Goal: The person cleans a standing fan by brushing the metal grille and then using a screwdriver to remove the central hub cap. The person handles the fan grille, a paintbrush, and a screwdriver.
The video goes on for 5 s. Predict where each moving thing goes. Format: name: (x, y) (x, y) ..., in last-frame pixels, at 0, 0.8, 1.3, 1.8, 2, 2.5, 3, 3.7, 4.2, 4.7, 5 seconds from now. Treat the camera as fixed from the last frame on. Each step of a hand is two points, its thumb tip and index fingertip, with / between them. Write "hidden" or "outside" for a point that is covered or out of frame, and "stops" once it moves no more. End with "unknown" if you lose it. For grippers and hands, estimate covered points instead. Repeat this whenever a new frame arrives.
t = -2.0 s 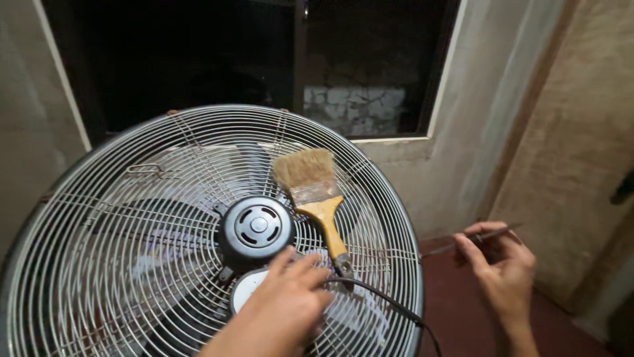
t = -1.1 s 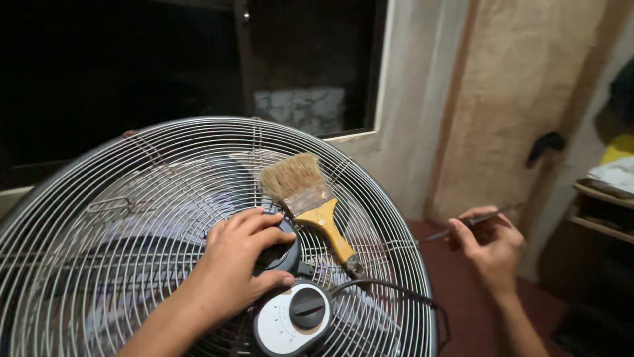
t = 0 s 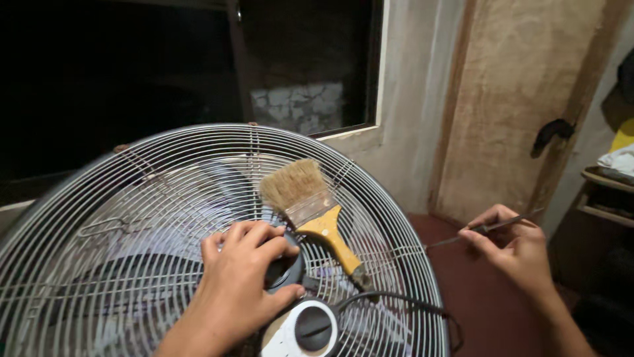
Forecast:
black-handled screwdriver: (479, 230) (483, 226) (489, 225) (480, 223) (476, 219) (466, 222) (466, 222) (447, 191) (289, 197) (210, 286) (205, 236)
yellow-handled paintbrush: (315, 217) (315, 217) (315, 217) (315, 217) (315, 217) (315, 217) (315, 217) (315, 217) (315, 217) (377, 180) (361, 227)
left hand: (305, 294)/(293, 257) (439, 236)/(445, 223) (428, 240)/(437, 229) (437, 242)/(441, 231) (451, 242)/(445, 228) (448, 242)/(444, 229) (445, 241)/(444, 228) (433, 205)/(435, 200) (309, 227)/(312, 221) (258, 307)/(257, 300) (236, 252)/(239, 247)
right hand: (467, 233)/(473, 230) (469, 230)/(471, 227) (473, 226)/(476, 223) (466, 221)/(474, 222) (460, 220)/(471, 218) (471, 220)/(467, 214) (467, 224)/(464, 213) (470, 220)/(475, 200) (367, 270)/(345, 264) (404, 202)/(408, 183) (369, 252)/(369, 221)

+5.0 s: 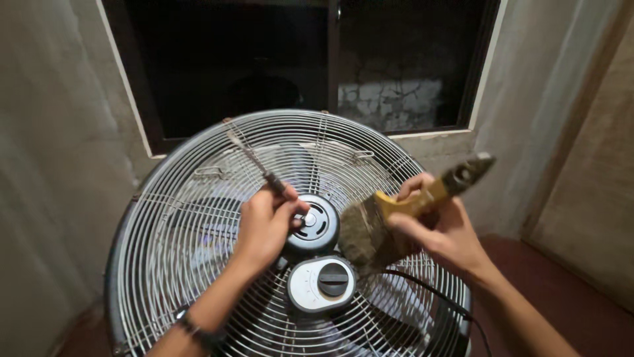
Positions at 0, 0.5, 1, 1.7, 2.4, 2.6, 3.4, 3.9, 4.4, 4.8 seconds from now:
black-handled screwdriver: (274, 183) (290, 162) (289, 158) (290, 152) (290, 150) (291, 149) (288, 152) (288, 150) (289, 149) (289, 154)
yellow-handled paintbrush: (401, 211) (379, 154) (341, 129) (384, 147) (339, 119) (367, 131) (429, 200) (422, 239) (447, 252) (423, 270)
left hand: (293, 201)/(296, 198) (307, 175)/(307, 172) (309, 175)/(308, 173) (311, 170)/(311, 167) (311, 167)/(310, 163) (311, 167)/(311, 163) (309, 167)/(309, 164) (310, 167)/(310, 165) (310, 169)/(302, 150) (311, 171)/(300, 155)
right hand: (393, 220)/(400, 196) (364, 163)/(365, 135) (326, 142)/(328, 115) (381, 158)/(383, 139) (331, 128)/(331, 103) (347, 142)/(352, 119) (403, 204)/(413, 177) (398, 244)/(400, 205) (438, 259)/(441, 245) (391, 274)/(403, 250)

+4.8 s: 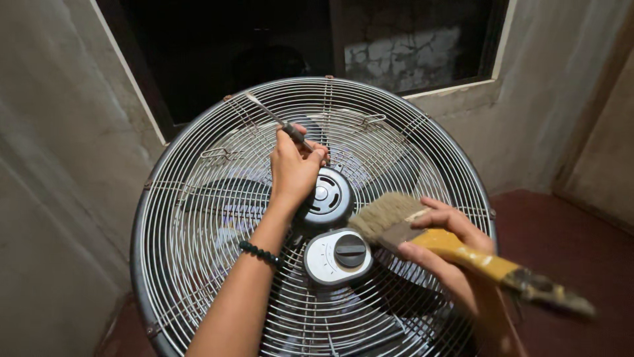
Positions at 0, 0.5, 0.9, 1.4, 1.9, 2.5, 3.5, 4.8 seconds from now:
black-handled screwdriver: (292, 132) (290, 131) (294, 131) (327, 164) (313, 194) (333, 144) (340, 149) (337, 149)
yellow-handled paintbrush: (444, 245) (485, 268) (445, 308) (403, 172) (375, 156) (375, 147) stops
left hand: (318, 148)/(305, 131) (320, 146)/(304, 130) (320, 139)/(309, 132) (336, 179)/(334, 173) (325, 210)/(323, 206) (334, 156)/(325, 149) (341, 159)/(328, 154) (339, 161)/(327, 154)
right hand: (409, 251)/(421, 224) (410, 251)/(442, 235) (413, 316)/(429, 296) (401, 185)/(381, 172) (383, 173)/(356, 156) (342, 261)/(362, 231) (365, 271)/(334, 240) (356, 269)/(350, 228)

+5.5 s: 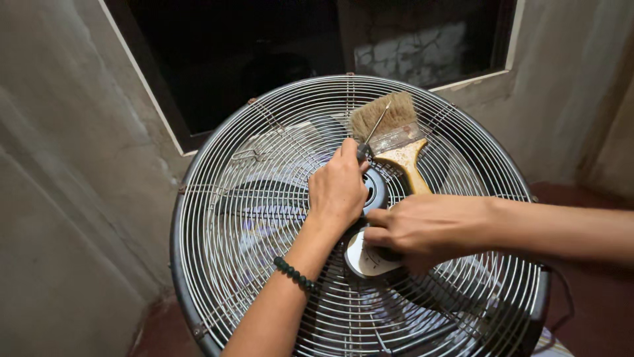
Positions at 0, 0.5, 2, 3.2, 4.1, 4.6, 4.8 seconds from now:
black-handled screwdriver: (362, 150) (362, 152) (361, 151) (359, 149) (347, 142) (441, 199) (481, 242)
left hand: (366, 162)/(352, 156) (364, 163)/(352, 157) (365, 160)/(355, 156) (364, 158)/(352, 152) (355, 149)/(351, 152) (404, 227)/(408, 196) (387, 262)/(387, 205)
right hand: (411, 254)/(382, 237) (415, 263)/(379, 240) (406, 271)/(399, 235) (392, 263)/(381, 218) (445, 164)/(444, 128) (429, 208)/(418, 189) (483, 243)/(472, 230)

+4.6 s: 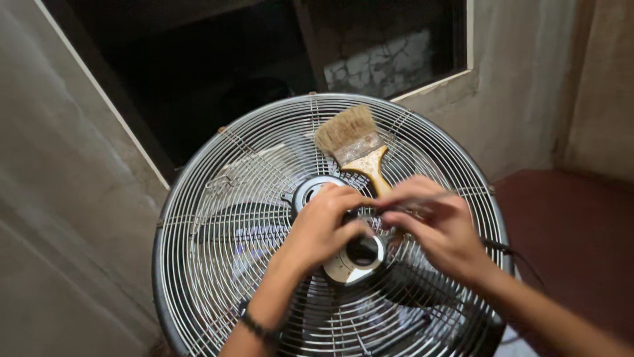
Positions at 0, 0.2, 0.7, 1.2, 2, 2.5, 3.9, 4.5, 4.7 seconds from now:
black-handled screwdriver: (401, 204) (439, 240) (427, 257) (450, 283) (417, 300) (447, 240) (390, 301) (384, 300) (379, 293)
left hand: (372, 234)/(374, 205) (362, 270)/(357, 215) (360, 275)/(357, 240) (364, 261)/(353, 235) (356, 246)/(359, 234) (335, 236)/(349, 225) (326, 252)/(349, 232) stops
right hand: (389, 214)/(377, 198) (441, 241)/(430, 229) (415, 261)/(419, 253) (444, 275)/(456, 270) (419, 292)/(429, 285) (449, 249)/(456, 204) (381, 299)/(389, 295) stops

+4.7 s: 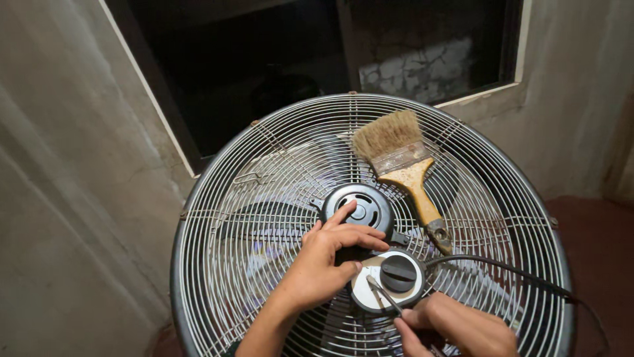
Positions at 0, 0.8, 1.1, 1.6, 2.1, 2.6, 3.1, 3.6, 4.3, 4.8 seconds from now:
black-handled screwdriver: (411, 322) (480, 346) (490, 337) (473, 342) (483, 330) (482, 332) (481, 337) (477, 337) (499, 321) (486, 316)
left hand: (354, 271)/(383, 253) (341, 223)/(342, 215) (373, 253)/(368, 253) (408, 298)/(399, 252) (410, 302)/(399, 257) (412, 303)/(400, 258) (409, 300)/(399, 257) stops
right hand: (414, 329)/(424, 329) (477, 339)/(485, 342) (477, 325)/(484, 322) (457, 328)/(468, 321) (460, 324)/(475, 318) (460, 312)/(469, 319) (462, 324)/(474, 329) (457, 325)/(468, 330) (474, 310)/(486, 309) (459, 312)/(467, 314)

